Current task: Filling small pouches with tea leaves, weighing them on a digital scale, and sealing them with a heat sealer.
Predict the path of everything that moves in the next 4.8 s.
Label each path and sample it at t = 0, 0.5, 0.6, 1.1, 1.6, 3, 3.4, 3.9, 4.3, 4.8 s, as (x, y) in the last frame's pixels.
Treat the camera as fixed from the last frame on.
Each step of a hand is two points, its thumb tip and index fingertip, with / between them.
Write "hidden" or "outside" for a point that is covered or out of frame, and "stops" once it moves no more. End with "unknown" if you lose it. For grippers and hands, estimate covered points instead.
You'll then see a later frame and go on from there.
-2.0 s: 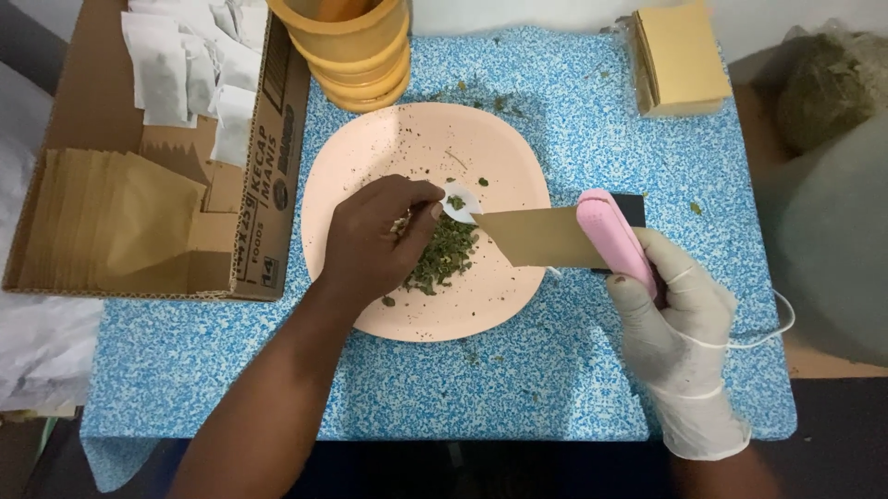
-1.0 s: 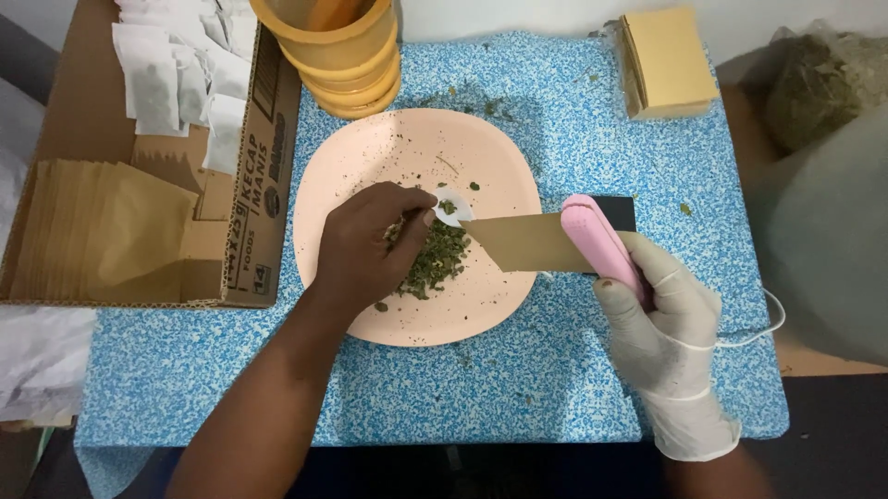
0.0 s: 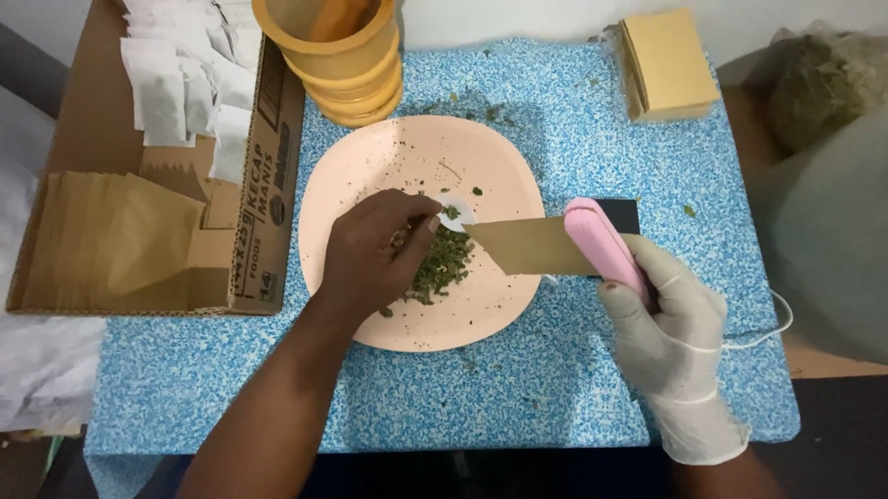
left hand: (433, 220)/(438, 211) (438, 225)/(444, 212) (442, 228)/(449, 213) (455, 241)/(459, 227) (452, 239)/(459, 233) (445, 239)/(446, 241) (443, 239)/(449, 235) (439, 231)/(448, 228) stops

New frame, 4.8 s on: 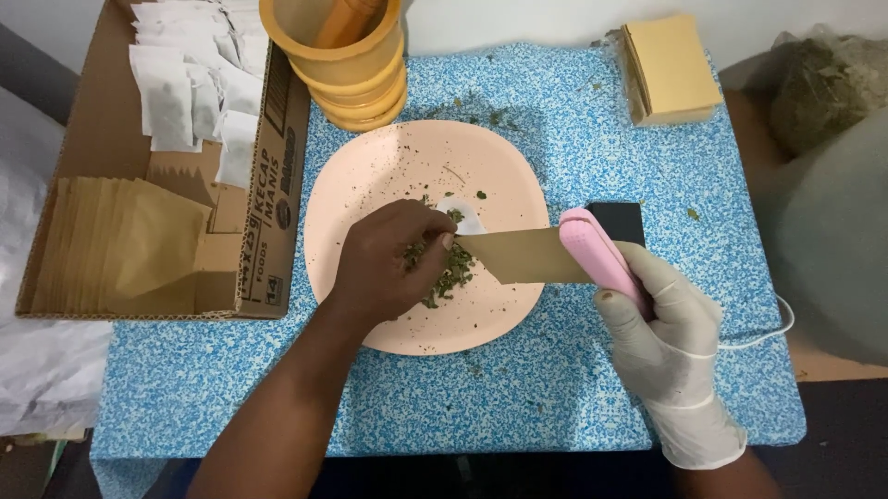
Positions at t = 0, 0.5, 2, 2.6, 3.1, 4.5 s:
pink heat sealer: (610, 269) (609, 270) (607, 271) (607, 271) (605, 272) (590, 278)
brown kraft paper pouch: (527, 256) (528, 256) (526, 257) (526, 257) (524, 258) (510, 271)
left hand: (444, 236)/(453, 233) (444, 235)/(452, 234) (446, 239)/(454, 237) (447, 241)/(454, 233) (449, 243)/(458, 239) (485, 284)/(495, 256)
right hand: (603, 287)/(604, 244) (600, 290)/(603, 245) (598, 286)/(600, 245) (600, 286)/(601, 246) (597, 288)/(601, 247) (586, 296)/(585, 253)

